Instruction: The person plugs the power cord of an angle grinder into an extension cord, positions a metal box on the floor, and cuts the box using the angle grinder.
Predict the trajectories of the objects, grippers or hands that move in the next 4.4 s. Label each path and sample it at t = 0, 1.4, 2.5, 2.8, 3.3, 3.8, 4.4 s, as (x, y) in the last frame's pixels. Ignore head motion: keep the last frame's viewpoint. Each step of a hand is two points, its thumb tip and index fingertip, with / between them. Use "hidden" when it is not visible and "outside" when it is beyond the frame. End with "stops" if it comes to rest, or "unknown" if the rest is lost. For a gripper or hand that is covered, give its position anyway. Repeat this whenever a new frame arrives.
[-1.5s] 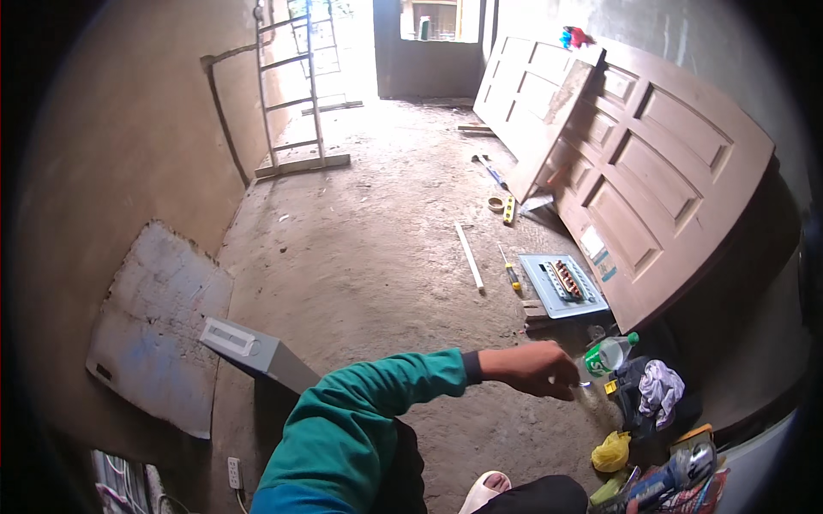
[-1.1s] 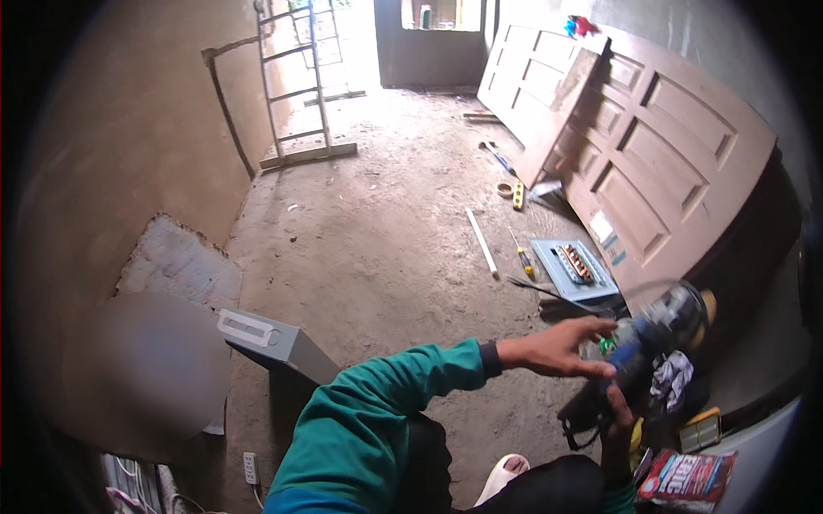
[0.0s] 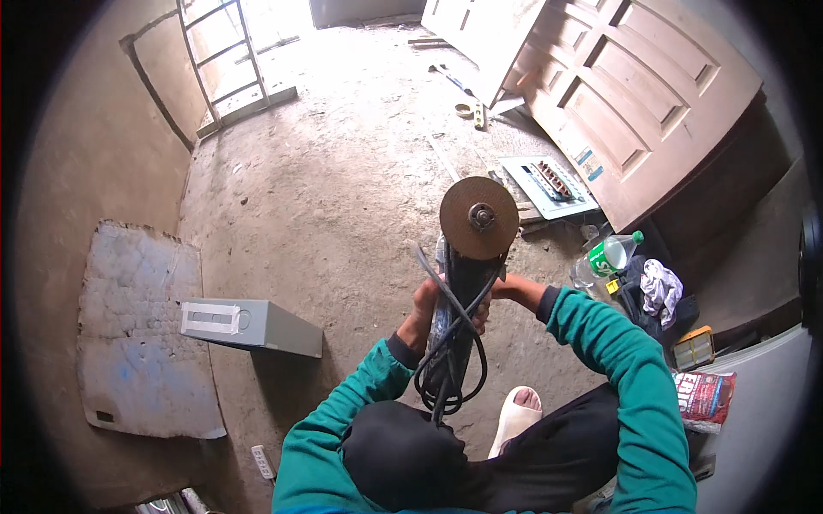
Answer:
blue angle grinder: (463, 276) (371, 295) (344, 286) (375, 303) (343, 267) (315, 249) (294, 249)
black power cord with plug: (453, 347) (464, 273) (455, 280) (442, 224) (538, 343) (449, 323) (433, 311)
left hand: (429, 275)/(488, 281) (337, 303)/(387, 276) (348, 303)/(354, 285) (377, 334)/(376, 296) (351, 258)/(349, 251) (302, 236)/(312, 212) (307, 253)/(307, 229)
right hand: (463, 283)/(454, 272) (501, 257)/(508, 268) (461, 309)/(459, 310) (463, 228)/(459, 225) (570, 289)/(554, 280) (450, 297)/(436, 260) (471, 354)/(454, 351)

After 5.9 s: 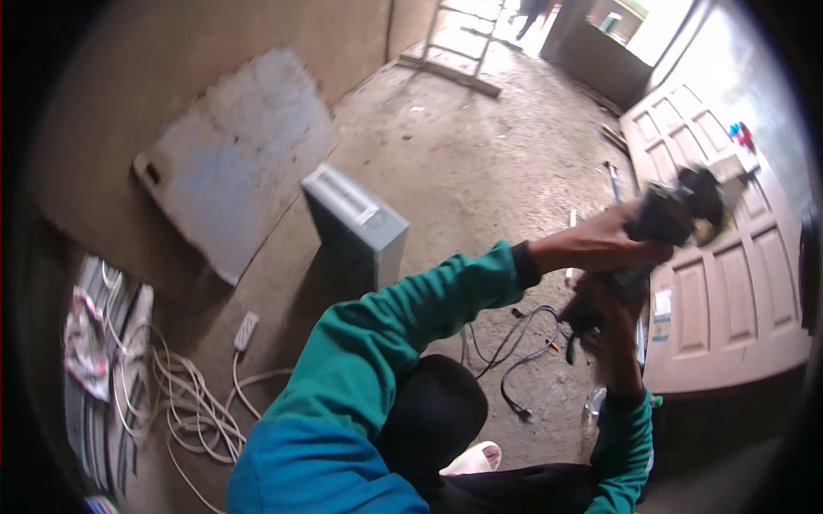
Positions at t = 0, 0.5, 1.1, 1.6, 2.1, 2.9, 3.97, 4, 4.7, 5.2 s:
blue angle grinder: (639, 251) (786, 280) (778, 320) (746, 278) (675, 189) (662, 179) (731, 193) (733, 196) (743, 207) (744, 206)
black power cord with plug: (508, 344) (510, 341) (512, 354) (500, 360) (502, 345) (431, 342) (479, 323) stops
left hand: (666, 260)/(668, 236) (523, 307)/(545, 313) (511, 417)/(526, 400) (500, 389)/(503, 384) (438, 347)/(445, 345) (258, 355)/(263, 357) (526, 391)/(525, 382) (525, 390)/(524, 380) (550, 396)/(540, 389) (525, 383)/(519, 383)

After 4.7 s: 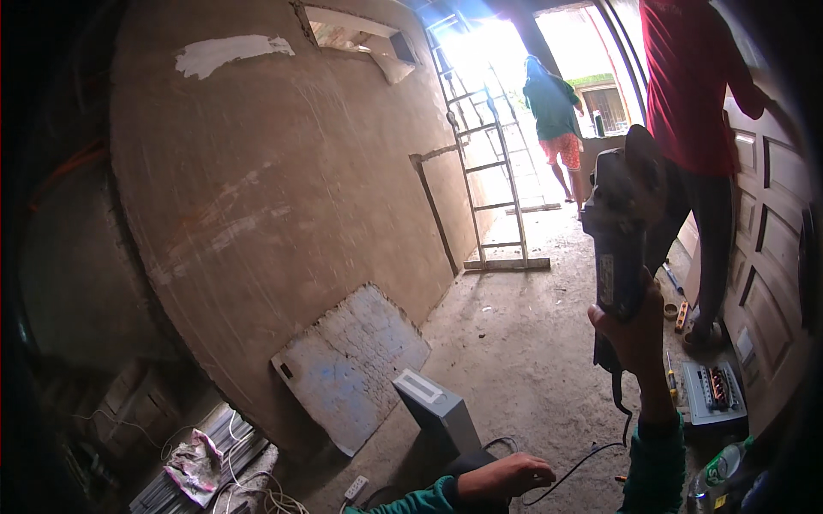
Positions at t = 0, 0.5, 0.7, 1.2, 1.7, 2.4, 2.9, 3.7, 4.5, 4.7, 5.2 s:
blue angle grinder: (621, 244) (622, 243) (628, 242) (616, 246) (607, 260) (552, 301) (502, 293) (505, 375) (506, 373) (506, 374) (522, 382)
left hand: (552, 483)/(548, 482) (527, 477)/(513, 474) (551, 478)/(551, 473) (540, 450)/(547, 439) (488, 447)/(468, 445) (324, 442)/(355, 430) (429, 456)/(434, 454) outside/(429, 511) outside (444, 512)/(440, 508) outside/(447, 513)
right hand: (593, 310)/(617, 276) (596, 307)/(616, 276) (599, 305)/(620, 273) (591, 307)/(610, 278) (587, 314)/(603, 289) (543, 320)/(562, 305) (501, 310)/(517, 304) (503, 393)/(519, 387) (503, 394)/(517, 382) (501, 398)/(521, 381) (523, 376)/(539, 365)

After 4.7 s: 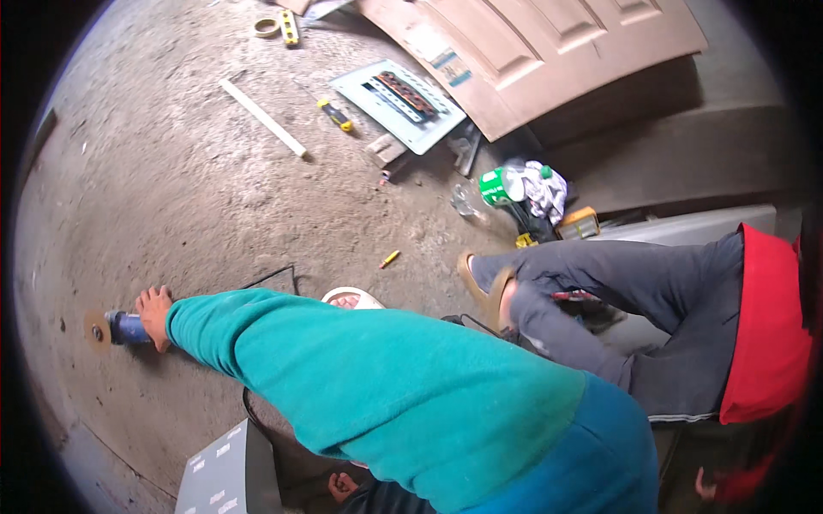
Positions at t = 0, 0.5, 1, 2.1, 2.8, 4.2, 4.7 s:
blue angle grinder: (129, 328) (153, 310) (153, 310) (143, 317) (104, 389) (133, 395) (136, 397)
left hand: (329, 453)/(319, 454) (333, 446)/(323, 445) (368, 469)/(360, 469) (357, 481)/(354, 481) stops
right hand: (162, 350)/(145, 301) (150, 316)/(141, 270) (117, 334)/(110, 322) (160, 330)/(154, 300) (131, 389)/(82, 399) (96, 375)/(113, 406) (103, 381)/(118, 416)

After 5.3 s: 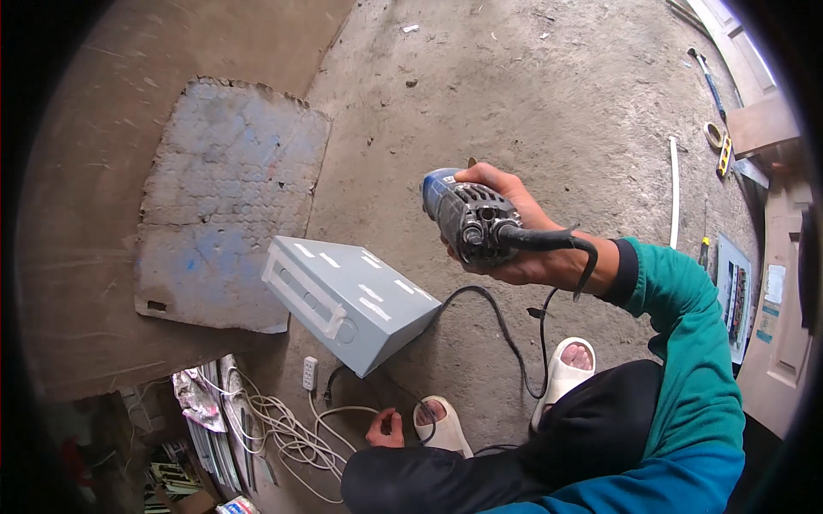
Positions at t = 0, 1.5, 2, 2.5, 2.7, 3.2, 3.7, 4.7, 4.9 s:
blue angle grinder: (468, 216) (491, 147) (461, 178) stops
black power cord with plug: (486, 296) (486, 296) (486, 296) (486, 296) (427, 374) (406, 355) (385, 363) (378, 383) (315, 405)
white power strip: (310, 373) (310, 373) (310, 373) (310, 373) (314, 376) (315, 366) (317, 364) (326, 366) (305, 373)
left hand: (396, 413)/(392, 410) (406, 407)/(400, 409) (360, 408)/(357, 407) (314, 381)/(298, 372) (322, 382)/(305, 372) (323, 371)/(312, 366) (325, 369)/(314, 365) (333, 373)/(319, 368) (315, 380)/(301, 378)
right hand: (461, 173)/(452, 200) (497, 160)/(503, 136) (400, 72)/(384, 55) (343, 378)/(332, 374) (353, 377)/(341, 378) (317, 346)/(316, 346) (312, 346)/(314, 343) (322, 358)/(318, 349) (303, 387)/(296, 375)

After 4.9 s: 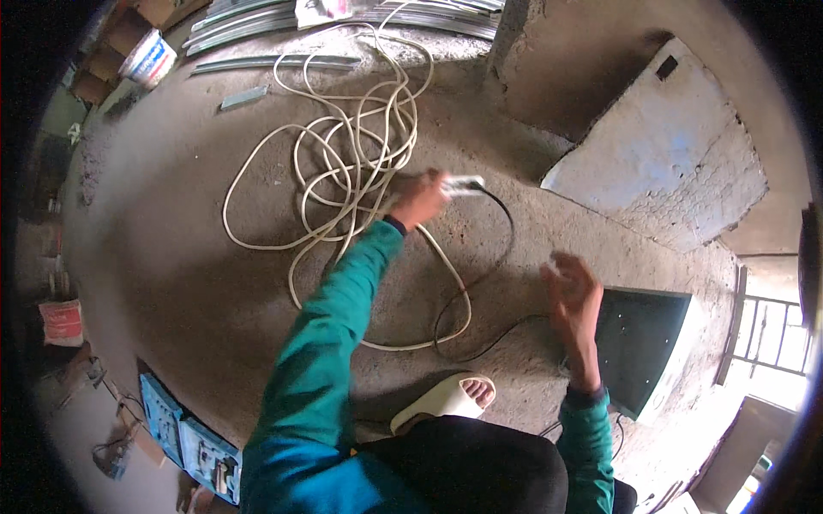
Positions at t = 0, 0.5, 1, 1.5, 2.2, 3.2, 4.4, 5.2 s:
black power cord with plug: (495, 267) (495, 267) (495, 267) (495, 267) (520, 350) (528, 352) stops
white power strip: (460, 186) (425, 155) (350, 147) (341, 162) stops
tangled white extension cable: (350, 167) (341, 178) (289, 143) (327, 120) stops
left hand: (448, 199)/(446, 175) (358, 235)/(339, 198) (247, 188)/(250, 158) (438, 230)/(445, 218) (471, 303)/(494, 293) (408, 417)/(408, 415) (368, 426)/(365, 418) (467, 373)/(466, 368)
right hand: (547, 273)/(558, 258) (506, 345)/(510, 331) (614, 454)/(609, 443) outside outside outside outside (558, 484)/(557, 480)

